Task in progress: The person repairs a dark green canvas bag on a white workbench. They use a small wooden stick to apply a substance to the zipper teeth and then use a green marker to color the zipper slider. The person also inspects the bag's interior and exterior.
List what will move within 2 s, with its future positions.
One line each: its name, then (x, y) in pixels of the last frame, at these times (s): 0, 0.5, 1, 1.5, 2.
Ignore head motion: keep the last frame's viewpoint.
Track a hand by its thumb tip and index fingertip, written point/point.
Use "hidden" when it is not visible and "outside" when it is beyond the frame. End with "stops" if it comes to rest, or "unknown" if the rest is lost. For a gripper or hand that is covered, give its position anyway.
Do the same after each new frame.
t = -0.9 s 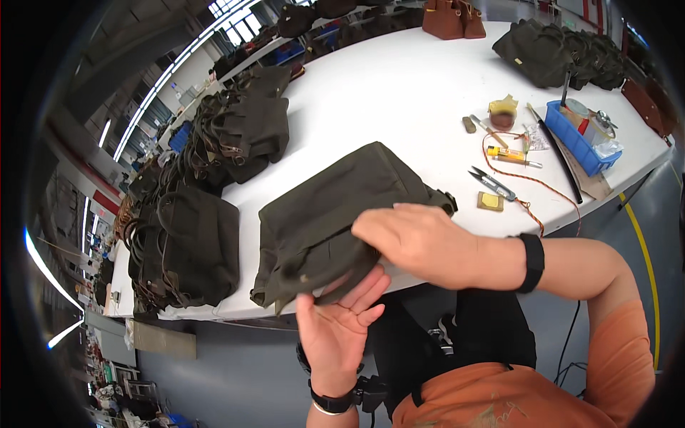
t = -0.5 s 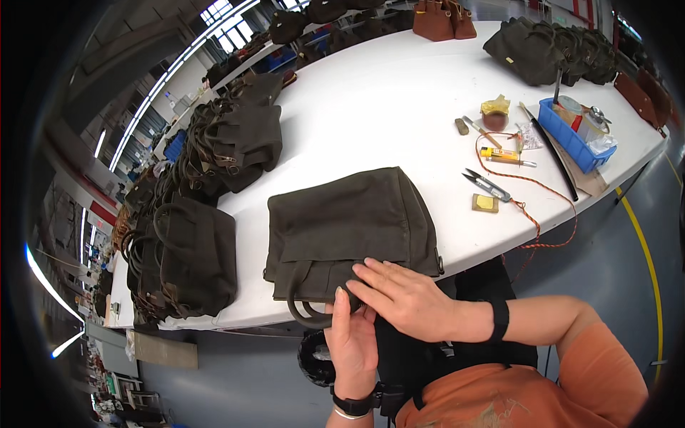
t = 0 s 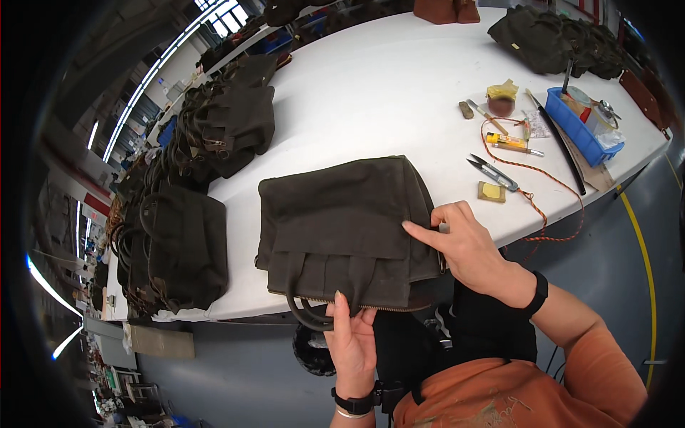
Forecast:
dark green canvas bag: (345, 230) (343, 232) (344, 223) (345, 219) (367, 207)
small tan and yellow block: (491, 192) (491, 192) (491, 192) (471, 217) (449, 243)
left hand: (335, 299)/(341, 277) (323, 300)/(330, 280) (284, 264)/(274, 262) (366, 279)/(334, 248) (423, 263)/(392, 228)
right hand: (446, 241)/(424, 236) (443, 239)/(425, 235) (480, 199)/(472, 184) (495, 185)/(491, 175) (446, 248)/(445, 225)

